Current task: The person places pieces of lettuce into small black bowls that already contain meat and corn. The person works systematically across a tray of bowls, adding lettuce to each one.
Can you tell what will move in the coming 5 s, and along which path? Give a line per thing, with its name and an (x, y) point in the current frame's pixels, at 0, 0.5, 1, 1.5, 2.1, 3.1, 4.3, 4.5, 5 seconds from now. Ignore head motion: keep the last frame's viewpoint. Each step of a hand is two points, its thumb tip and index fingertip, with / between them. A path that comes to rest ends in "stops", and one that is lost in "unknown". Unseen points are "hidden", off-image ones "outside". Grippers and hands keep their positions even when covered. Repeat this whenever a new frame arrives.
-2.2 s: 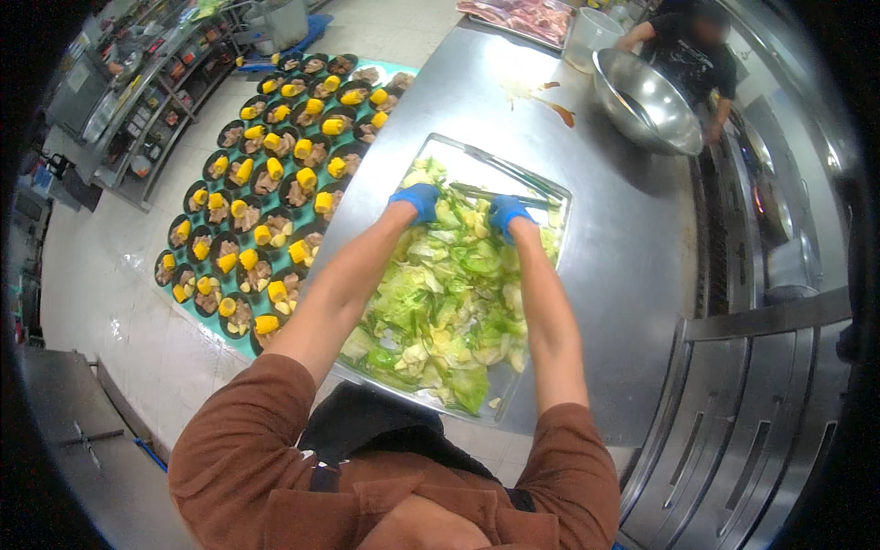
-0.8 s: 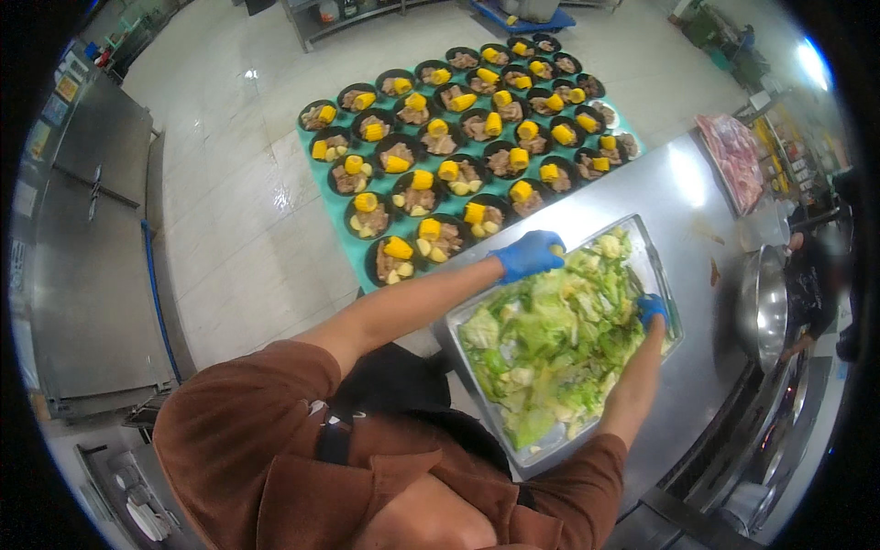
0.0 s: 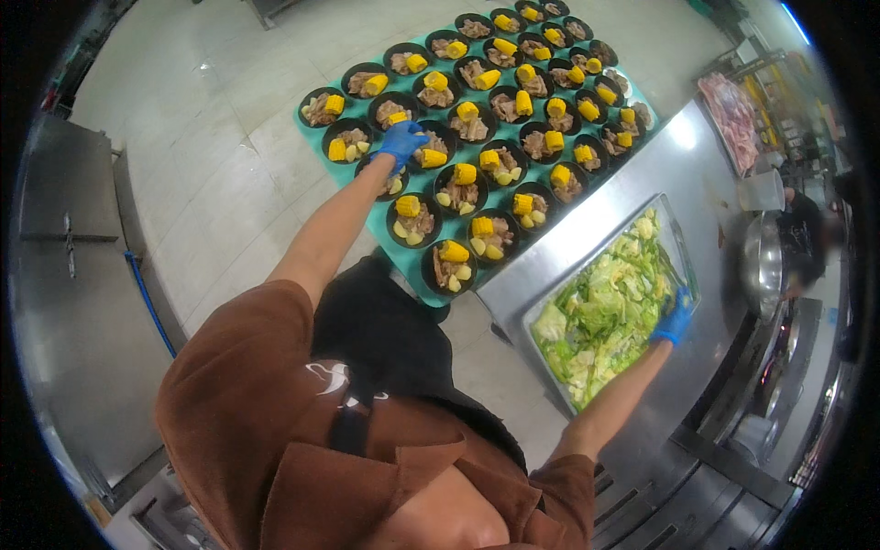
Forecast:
pale potato chunks (handful): (419, 133) (436, 150) (427, 145) stops
pale potato chunks (handful): hidden (476, 149) (460, 147) (429, 108) (414, 114) (419, 119) hidden hidden hidden
left hand: (429, 140)/(421, 133) (438, 151)/(436, 143) (419, 164)/(426, 156) (392, 139)/(395, 130) (395, 109)/(401, 101) (408, 109)/(416, 105) (521, 186)/(529, 171) (566, 273)/(576, 257) (602, 274)/(601, 262)
right hand: (680, 289)/(682, 284) (461, 147)/(466, 144) (446, 149)/(455, 145) (415, 117)/(422, 107) (418, 121)/(416, 110) (423, 125)/(426, 116) (592, 219)/(595, 210) (663, 281)/(669, 275) (649, 291)/(654, 279)

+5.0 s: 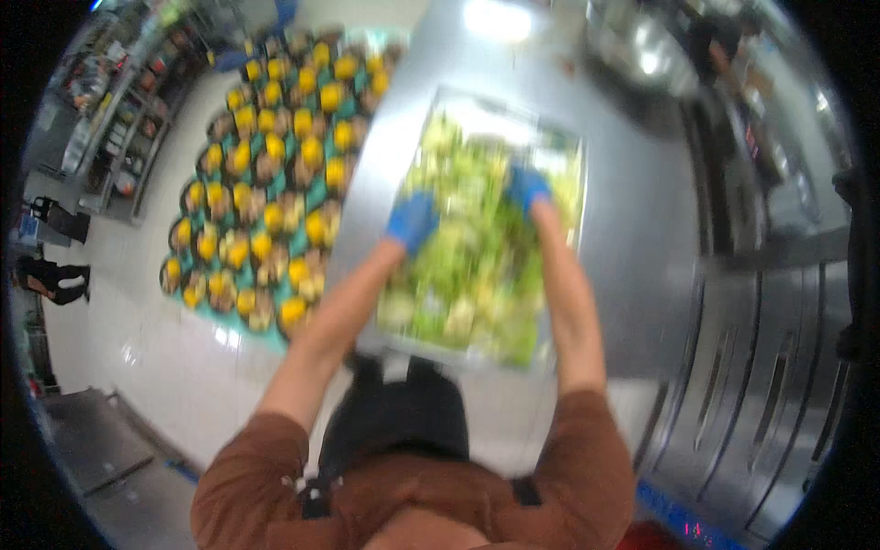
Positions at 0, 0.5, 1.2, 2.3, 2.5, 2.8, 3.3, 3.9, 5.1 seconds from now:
pale yellow potato piece: hidden hidden hidden hidden hidden hidden (463, 256) (187, 231) (174, 243)
pale yellow potato pieces: hidden hidden hidden hidden hidden (517, 294) (501, 266) (263, 222) (186, 226)
left hand: (434, 221)/(429, 211) (426, 226)/(416, 213) (422, 219)/(430, 219) (471, 288)/(475, 283) (472, 297)/(482, 285) (474, 296)/(478, 273) (474, 263)/(476, 266) (187, 236)/(196, 235) (174, 245)/(176, 245)
right hand: (510, 191)/(509, 174) (521, 207)/(524, 195) (577, 288)/(576, 284) (513, 309)/(511, 297) (508, 304)/(507, 294) (507, 295)/(505, 285) (497, 275)/(503, 251) (262, 226)/(267, 211) (186, 230)/(184, 222)

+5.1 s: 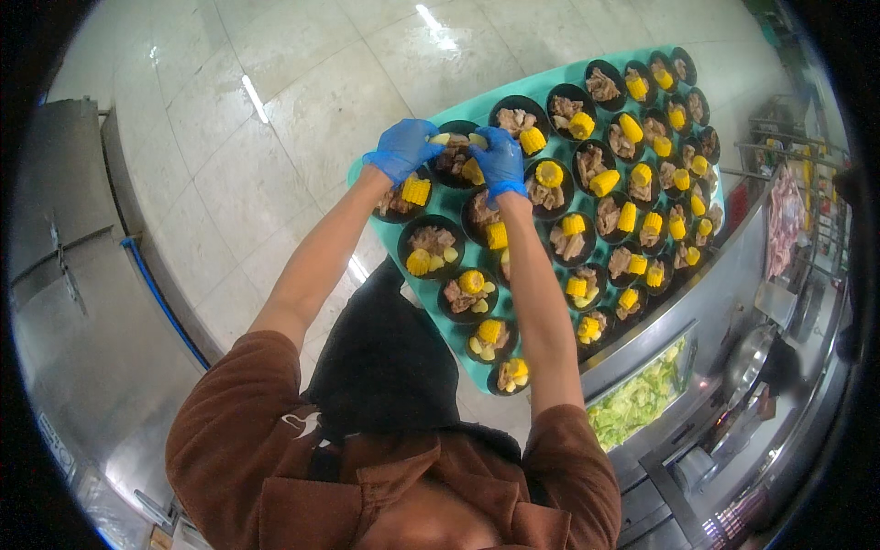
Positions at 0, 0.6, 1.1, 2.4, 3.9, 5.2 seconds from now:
pale yellow potato piece: (440, 139) (449, 171) (450, 173) hidden hidden hidden
pale yellow potato pieces: (477, 140) (473, 182) (468, 179) (460, 175) hidden hidden
left hand: (444, 148)/(434, 137) (444, 175)/(446, 164) (448, 175)/(451, 165) (447, 172)/(449, 165) (528, 189)/(536, 180) (614, 417)/(615, 413)
right hand: (473, 147)/(479, 131) (466, 184)/(476, 182) (462, 176)/(470, 182) (452, 180)/(464, 179) (552, 288)/(558, 283) (611, 422)/(614, 419)

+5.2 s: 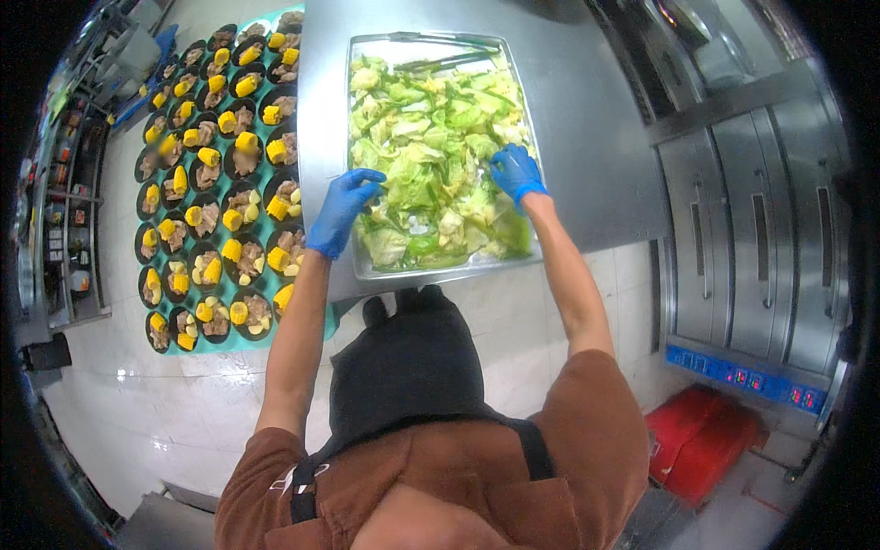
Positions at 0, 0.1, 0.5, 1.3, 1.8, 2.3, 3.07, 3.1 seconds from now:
left hand: (377, 186)/(383, 181) (393, 183)/(398, 177) (452, 152)/(455, 140) (457, 138)/(452, 121) (468, 132)/(467, 121) (478, 129)/(473, 128) (493, 136)/(491, 126) (494, 135)/(492, 125)
right hand: (494, 167)/(495, 161) (497, 148)/(495, 136) (492, 159)/(484, 151) (491, 123)/(491, 109) (497, 132)/(497, 122) (501, 125)/(495, 119) (494, 139)/(488, 128) (493, 139)/(487, 128)

